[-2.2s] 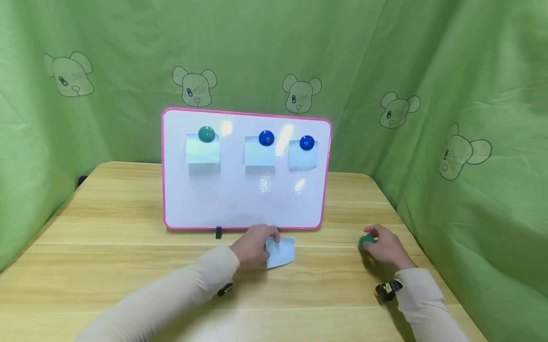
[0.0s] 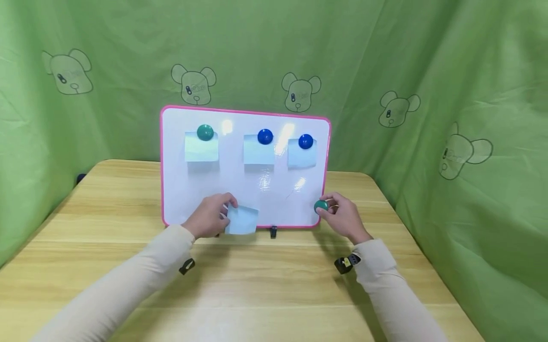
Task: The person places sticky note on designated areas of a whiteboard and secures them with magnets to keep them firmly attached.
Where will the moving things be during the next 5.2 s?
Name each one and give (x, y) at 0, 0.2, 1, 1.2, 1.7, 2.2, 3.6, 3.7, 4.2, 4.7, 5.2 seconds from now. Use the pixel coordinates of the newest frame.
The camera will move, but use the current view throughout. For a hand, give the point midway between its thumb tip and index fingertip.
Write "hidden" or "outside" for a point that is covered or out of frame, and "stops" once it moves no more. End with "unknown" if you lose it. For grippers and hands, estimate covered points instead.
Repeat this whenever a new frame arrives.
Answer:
light blue sticky note: (242, 219) (238, 217) (223, 208) (219, 207) (215, 204) (213, 200) (208, 197) stops
round green magnet: (321, 207) (317, 205) (296, 198) (291, 197) (281, 196) (269, 193) (226, 188) (223, 188) (216, 184) stops
left hand: (246, 214) (243, 212) (227, 202) (224, 202) (220, 200) (217, 197) (212, 191) stops
right hand: (331, 204) (328, 203) (308, 196) (303, 195) (293, 194) (282, 191) (243, 187) (240, 187) (234, 185) stops

